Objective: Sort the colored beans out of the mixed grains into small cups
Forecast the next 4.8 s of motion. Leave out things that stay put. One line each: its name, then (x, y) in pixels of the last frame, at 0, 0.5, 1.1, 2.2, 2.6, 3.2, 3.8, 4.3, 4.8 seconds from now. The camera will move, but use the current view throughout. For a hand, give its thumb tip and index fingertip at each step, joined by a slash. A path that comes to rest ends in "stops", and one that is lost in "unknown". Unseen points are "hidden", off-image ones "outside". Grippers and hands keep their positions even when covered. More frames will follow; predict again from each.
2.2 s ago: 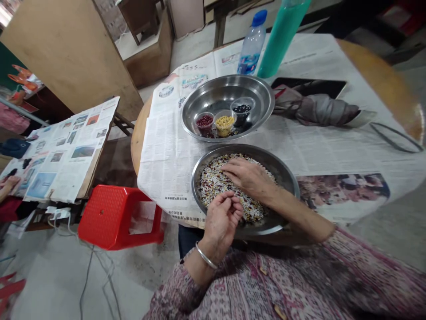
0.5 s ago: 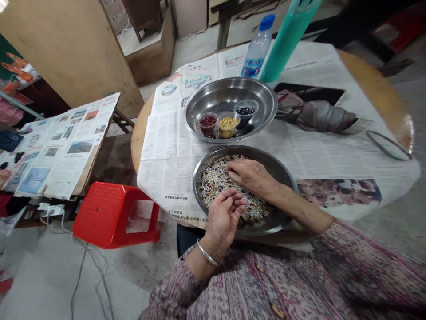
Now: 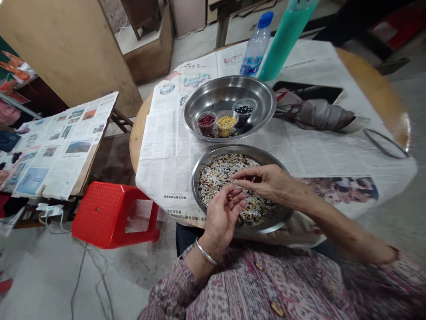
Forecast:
left hand: (226, 189)/(235, 187) (230, 193)/(233, 189) (216, 187)/(233, 185) (235, 195)/(236, 189) (225, 189)/(227, 191) (229, 196)/(229, 192) (229, 195)/(229, 193) (230, 194)/(233, 191) (241, 201)/(239, 198)
right hand: (237, 179)/(234, 181) (234, 167)/(232, 171) (236, 193)/(229, 193) (237, 117)/(235, 122) (245, 165)/(241, 168) (232, 180)/(228, 183) (230, 179)/(226, 183) (228, 179)/(222, 180) (209, 181)/(210, 187)

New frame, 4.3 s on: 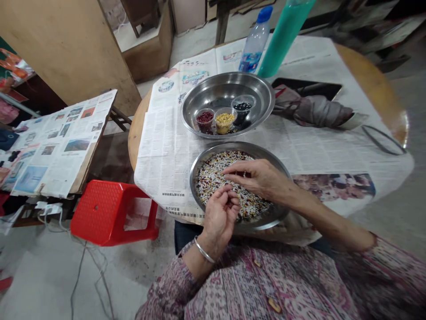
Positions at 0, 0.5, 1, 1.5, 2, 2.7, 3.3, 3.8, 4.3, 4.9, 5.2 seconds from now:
left hand: (228, 190)/(231, 188) (238, 198)/(236, 195) (238, 197)/(236, 194) (239, 198)/(238, 194) (236, 196)/(236, 193) (236, 195)/(236, 192) (229, 188)/(233, 187) (236, 195)/(234, 191) (233, 193)/(233, 188) (234, 193)/(235, 189) (227, 188)/(234, 186)
right hand: (225, 176)/(219, 177) (206, 178)/(208, 184) (213, 175)/(208, 179) (215, 168)/(211, 172) (230, 168)/(226, 170) (223, 168)/(220, 171) (231, 170)/(228, 172) (228, 173)/(224, 177) (231, 171)/(230, 174) (228, 171)/(228, 175) (233, 183)/(232, 185)

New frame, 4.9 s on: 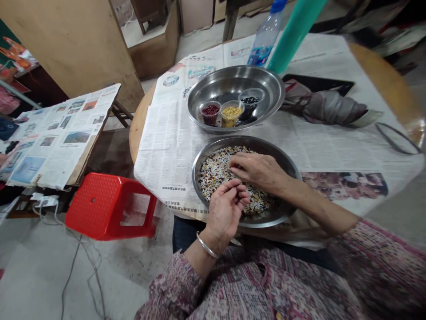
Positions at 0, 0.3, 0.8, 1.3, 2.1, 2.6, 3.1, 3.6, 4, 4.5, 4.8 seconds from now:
left hand: (238, 188)/(239, 182) (231, 182)/(238, 180) (228, 182)/(239, 181) (217, 180)/(239, 177) (218, 178)/(236, 179) (234, 178)/(234, 188) (237, 184)/(234, 177) (196, 74)/(209, 90) (198, 77)/(217, 82) (220, 75)/(228, 93) (224, 77)/(224, 101)
right hand: (232, 166)/(232, 170) (238, 176)/(236, 179) (231, 172)/(233, 177) (240, 176)/(243, 180) (236, 194)/(230, 197) (245, 129)/(242, 136) (254, 146)/(247, 148) (263, 183)/(255, 182) (265, 180)/(256, 179) stops

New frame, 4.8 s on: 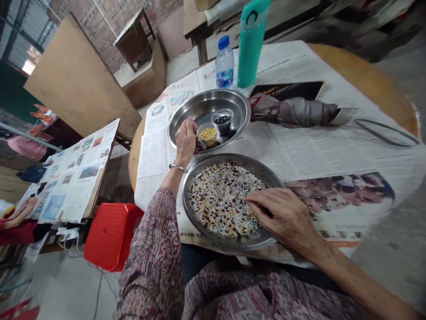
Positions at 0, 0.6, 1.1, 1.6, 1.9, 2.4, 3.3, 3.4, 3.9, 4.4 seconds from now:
left hand: (190, 114)/(196, 131) (204, 199)/(210, 195) (205, 198)/(210, 198) (210, 197)/(216, 196) (207, 192)/(214, 188) (206, 188)/(234, 187) (216, 194)/(240, 193) (216, 195)/(240, 193) (214, 200)/(234, 196) (210, 197)/(223, 196)
right hand: (249, 200)/(244, 202) (248, 202)/(243, 203) (249, 202)/(243, 204) (249, 202)/(243, 203) (249, 202)/(243, 203) (250, 195)/(233, 197) (242, 200)/(234, 205) (241, 200)/(236, 204) (230, 209)/(235, 202) (224, 210)/(227, 207)

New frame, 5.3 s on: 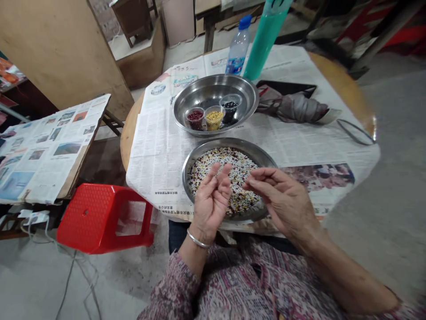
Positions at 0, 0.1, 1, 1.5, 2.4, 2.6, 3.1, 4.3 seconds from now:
left hand: (216, 179)/(217, 163) (213, 182)/(209, 164) (202, 184)/(208, 189) (202, 184)/(210, 187) (199, 180)/(205, 184) (196, 180)/(202, 184) (197, 181)/(203, 185) (205, 184)/(204, 176)
right hand: (248, 178)/(252, 175) (254, 179)/(257, 176) (237, 189)/(236, 194) (237, 179)/(230, 180) (231, 180)/(225, 181) (226, 190)/(222, 192) (228, 192)/(223, 196) (230, 188)/(231, 194)

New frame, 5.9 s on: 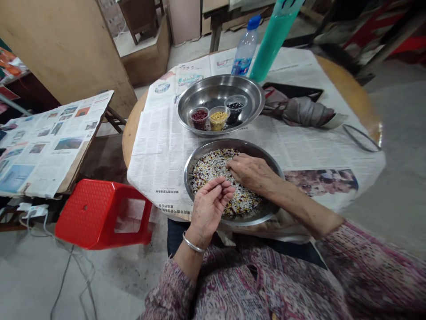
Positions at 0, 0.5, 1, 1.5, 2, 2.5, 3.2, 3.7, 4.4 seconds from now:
left hand: (222, 185)/(224, 179) (220, 184)/(222, 178) (220, 184)/(222, 178) (221, 184)/(223, 178) (221, 184)/(222, 178) (221, 183)/(223, 178) (218, 182)/(223, 175) (220, 184)/(223, 178) (215, 179)/(223, 176)

